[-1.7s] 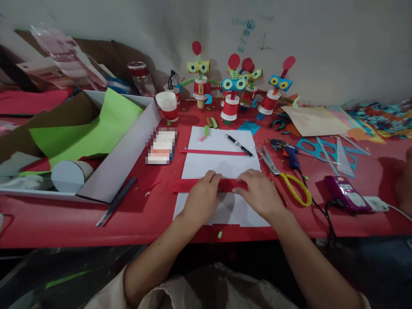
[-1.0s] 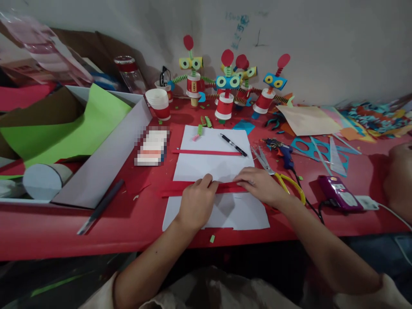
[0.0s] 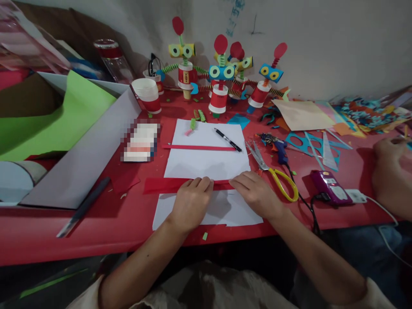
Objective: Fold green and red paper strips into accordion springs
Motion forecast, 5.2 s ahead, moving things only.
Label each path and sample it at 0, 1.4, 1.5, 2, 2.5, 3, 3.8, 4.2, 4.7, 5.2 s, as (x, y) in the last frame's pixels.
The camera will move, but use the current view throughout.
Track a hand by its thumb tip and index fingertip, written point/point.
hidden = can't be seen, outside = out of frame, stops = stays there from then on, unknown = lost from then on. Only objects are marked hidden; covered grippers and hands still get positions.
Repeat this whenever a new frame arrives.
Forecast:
red paper strip: (215, 185) (193, 186) (191, 186) (189, 186) (184, 187) (184, 187) (193, 186) (187, 186) (211, 186) (203, 148)
left hand: (204, 190)/(211, 183) (171, 187)/(181, 187) (168, 187)/(179, 183) (165, 190)/(176, 186) (151, 191)/(165, 186) (166, 189)/(173, 181) (195, 198)/(182, 177) (180, 197)/(159, 177) (195, 182)/(204, 181) (201, 148)/(204, 152)
right hand: (236, 186)/(229, 184) (210, 206)/(211, 181) (209, 206)/(212, 181) (210, 205)/(213, 180) (210, 205)/(210, 181) (206, 208)/(205, 185) unknown

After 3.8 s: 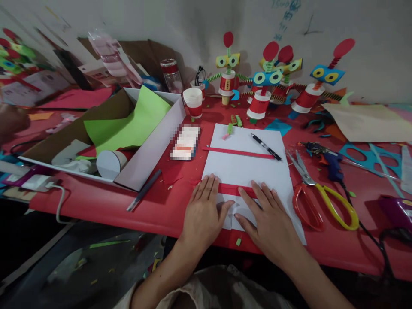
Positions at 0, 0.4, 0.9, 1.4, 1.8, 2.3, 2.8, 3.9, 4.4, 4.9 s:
red paper strip: (229, 190) (222, 188) (246, 192) (244, 154) (239, 149) (241, 146) (243, 150) (244, 151) (247, 152) (248, 156)
left hand: (230, 202)/(218, 179) (216, 198)/(199, 176) (231, 186)/(239, 186) (242, 154)/(244, 158) (237, 151)/(241, 148) (238, 147)/(241, 149) (241, 150)/(245, 150) (241, 151)/(241, 156) (243, 152)/(246, 157) (241, 153)/(244, 158)

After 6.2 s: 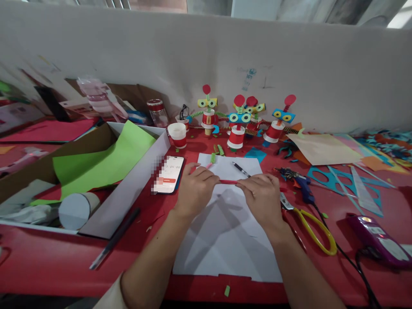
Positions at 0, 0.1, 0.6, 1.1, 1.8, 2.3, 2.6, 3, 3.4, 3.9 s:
left hand: (217, 179)/(219, 183) (212, 176)/(213, 180) (210, 175)/(212, 171) (210, 177)/(212, 178) (213, 177)/(214, 169) (220, 184)/(222, 188) (218, 180)/(215, 183) (213, 181)/(217, 182) (215, 184)/(218, 190) (217, 187)/(221, 192)

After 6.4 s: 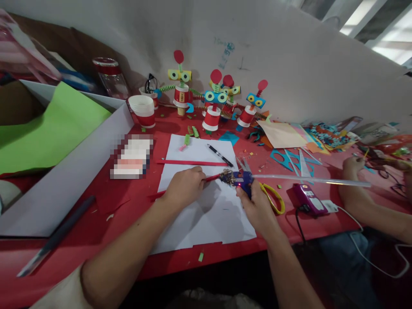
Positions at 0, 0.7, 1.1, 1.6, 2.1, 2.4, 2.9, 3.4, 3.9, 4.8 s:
red paper strip: (202, 179) (203, 181) (207, 179) (202, 159) (202, 162) (195, 160) (201, 166) (190, 131) (208, 178) (196, 180)
blue hot glue gun: (241, 179) (249, 175) (269, 159) (273, 162) (273, 162) (273, 162) (273, 162) (273, 162) (270, 165) (238, 184)
left hand: (201, 179)/(202, 184) (202, 180)/(201, 185) (202, 179)/(201, 185) (198, 164)/(202, 166) (201, 163)/(204, 167) (190, 161)/(195, 163) (192, 160)/(201, 162) (201, 155)/(200, 162) (202, 184)/(201, 187) (189, 180)/(194, 183)
right hand: (239, 187)/(240, 185) (246, 183)/(248, 180) (266, 163)/(264, 168) (218, 159)/(218, 154) (218, 155)/(219, 155) (236, 147)/(233, 147) (210, 166)/(207, 170) (203, 169)/(199, 173) (265, 168)/(266, 169) (241, 191)/(242, 193)

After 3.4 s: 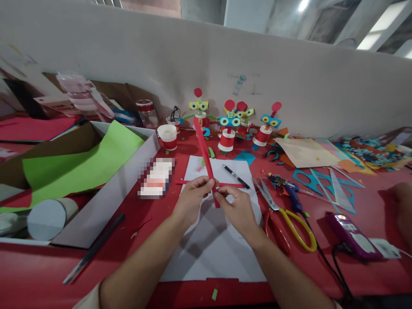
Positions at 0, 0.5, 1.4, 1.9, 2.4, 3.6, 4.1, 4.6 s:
red paper strip: (205, 156) (222, 202) (211, 202) (211, 203) (212, 201) (214, 202) (212, 185) (217, 184)
blue hot glue gun: (289, 189) (289, 191) (254, 212) (243, 209) (252, 203) (296, 182) (291, 186) (291, 186)
left hand: (215, 179)/(215, 185) (216, 208)/(216, 211) (204, 202)/(209, 206) (205, 202)/(208, 206) (203, 202)/(208, 205) (205, 204)/(204, 210) (201, 188)/(207, 190) (207, 184)/(212, 190)
right hand: (217, 192)/(213, 196) (286, 193)/(287, 194) (257, 220)/(258, 221) (244, 221)/(245, 214) (253, 215)/(255, 207) (289, 189)/(290, 191) (246, 187)/(247, 182) (228, 178)/(230, 179)

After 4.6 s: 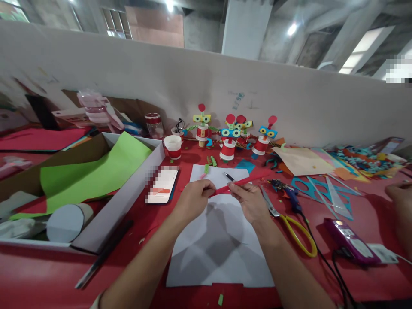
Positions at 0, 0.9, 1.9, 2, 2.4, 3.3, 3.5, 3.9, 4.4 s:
red paper strip: (220, 191) (215, 190) (196, 180) (197, 179) (194, 187) (216, 158) (226, 160) (209, 156) (177, 166)
narrow red paper strip: (212, 191) (212, 191) (212, 191) (212, 191) (212, 191) (212, 191) (220, 195) (223, 171) (250, 148)
left hand: (211, 190)/(216, 196) (196, 184)/(206, 184) (196, 175)/(193, 176) (196, 175)/(192, 175) (159, 161)/(154, 165) (217, 184)/(217, 192) (212, 186)/(215, 188) (206, 185)/(210, 186) (200, 175)/(199, 180)
right hand: (230, 185)/(232, 185) (242, 184)/(239, 181) (222, 194)/(219, 200) (222, 194)/(219, 199) (220, 200)/(217, 207) (236, 195)/(230, 189) (234, 197)/(228, 197) (235, 188)/(232, 187) (226, 177)/(228, 179)

